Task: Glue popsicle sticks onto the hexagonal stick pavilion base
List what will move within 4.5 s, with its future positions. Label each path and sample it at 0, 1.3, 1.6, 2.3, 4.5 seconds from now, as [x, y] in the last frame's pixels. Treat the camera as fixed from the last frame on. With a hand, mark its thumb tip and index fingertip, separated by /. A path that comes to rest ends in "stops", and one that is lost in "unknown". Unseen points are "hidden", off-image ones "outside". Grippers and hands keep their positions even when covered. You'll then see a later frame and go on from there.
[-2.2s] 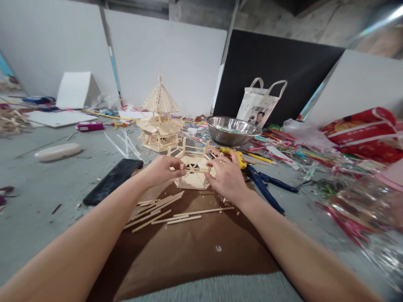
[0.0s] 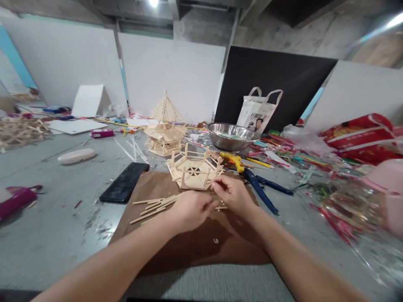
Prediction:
yellow hot glue gun: [234, 160] [234, 160] [234, 160] [245, 148] hidden
left hand: [214, 200]/[207, 211] [211, 214]/[212, 215] [192, 186]/[197, 184] [182, 177]/[183, 176] [183, 177]/[184, 177]
right hand: [214, 184]/[210, 185] [252, 168]/[253, 165] [239, 160]/[242, 163] [238, 154]/[239, 155] unknown

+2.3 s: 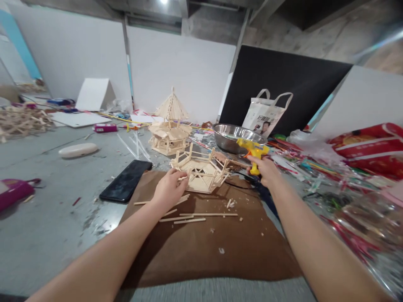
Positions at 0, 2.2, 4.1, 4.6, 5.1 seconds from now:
yellow hot glue gun: [254, 152] hidden [245, 192] [248, 189] [252, 187]
short wooden stick: [186, 177] [188, 176] [201, 175] stops

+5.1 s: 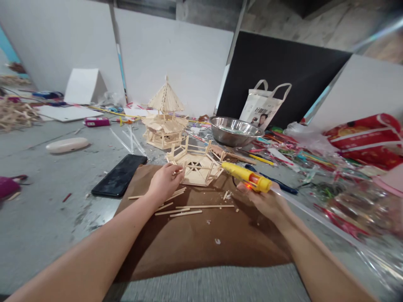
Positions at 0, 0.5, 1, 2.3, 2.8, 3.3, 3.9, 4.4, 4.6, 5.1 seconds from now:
yellow hot glue gun: [248, 177] [249, 164] [237, 160] [248, 151] [238, 154] [245, 160] stops
short wooden stick: [195, 169] [193, 169] [193, 169] hidden hidden hidden hidden hidden hidden [196, 181]
left hand: [183, 172]/[183, 171] [183, 172]/[184, 172] [183, 170]/[184, 174] [168, 162]/[170, 160] [168, 167]/[168, 172] [171, 161]/[172, 165] [165, 157]/[165, 158] [166, 165]/[162, 160] [167, 166]/[167, 170] [182, 182]/[182, 180]
right hand: [240, 185]/[243, 183] [243, 162]/[232, 165] [231, 158]/[221, 164] [241, 148]/[241, 152] [239, 150]/[240, 152] [224, 162]/[217, 155] [221, 165]/[219, 164] [220, 167]/[218, 169] [219, 167]/[218, 168] [215, 169]/[215, 172]

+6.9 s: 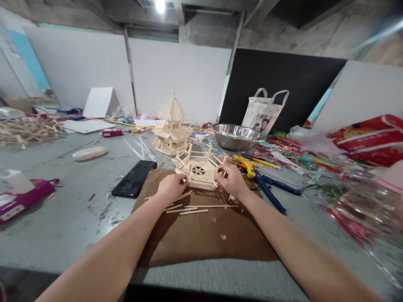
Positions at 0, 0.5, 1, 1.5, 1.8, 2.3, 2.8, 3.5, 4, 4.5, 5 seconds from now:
long wooden stick: [211, 206] [211, 206] [211, 206] [208, 205] [214, 196] [217, 179] [218, 178] [216, 198] [214, 195] stops
short wooden stick: [194, 212] [194, 212] [194, 212] [194, 212] [194, 212] [194, 212] [194, 212] [194, 212] [196, 212] [201, 183] [202, 177]
left hand: [188, 182]/[186, 184] [185, 181]/[186, 179] [185, 181]/[186, 182] [189, 182]/[191, 181] [188, 177]/[188, 180] [194, 177]/[193, 178] [186, 172]/[187, 159] [180, 165]/[181, 164] [177, 166]/[178, 165] [189, 180]/[192, 178] [195, 178]/[195, 176]
right hand: [216, 172]/[216, 175] [217, 174]/[215, 176] [212, 204]/[213, 204] [214, 204]/[214, 205] [218, 195]/[217, 197] [222, 180]/[220, 181] [224, 181]/[221, 178] [210, 198]/[213, 198] [205, 212]/[206, 213] [216, 187]/[214, 187] [213, 179]/[213, 178]

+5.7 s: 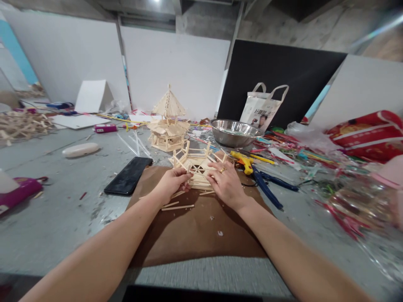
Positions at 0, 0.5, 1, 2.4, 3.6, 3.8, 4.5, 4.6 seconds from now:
short wooden stick: [199, 174] [199, 174] [199, 173] [202, 173] [199, 194] [198, 200] hidden hidden
left hand: [195, 175]/[194, 176] [195, 173]/[194, 176] [195, 172]/[193, 176] [195, 173]/[193, 176] [176, 177]/[177, 177] [171, 175]/[171, 178] [173, 179]/[172, 181] [174, 188]/[174, 189]
right hand: [208, 176]/[207, 176] [207, 175]/[207, 176] [208, 174]/[207, 174] [213, 175]/[215, 160] [211, 190]/[209, 192] [212, 195]/[209, 197] [191, 204]/[180, 197] [187, 206]/[181, 199]

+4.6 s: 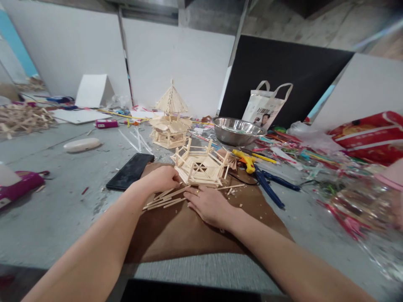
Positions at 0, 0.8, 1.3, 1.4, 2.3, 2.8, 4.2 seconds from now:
short wooden stick: hidden hidden [190, 194] [190, 194] [194, 180] [202, 171] [205, 171]
left hand: [176, 185]/[176, 186] [180, 194]/[183, 195] [184, 192]/[186, 193] [185, 191]/[186, 193] [176, 178]/[177, 181] [193, 176]/[191, 175] [198, 171]/[194, 176]
right hand: [190, 203]/[184, 196] [195, 198]/[192, 198] [198, 197]/[199, 198] [198, 197]/[198, 197] [213, 183]/[207, 182] [216, 172]/[215, 172] [216, 171]/[221, 156]

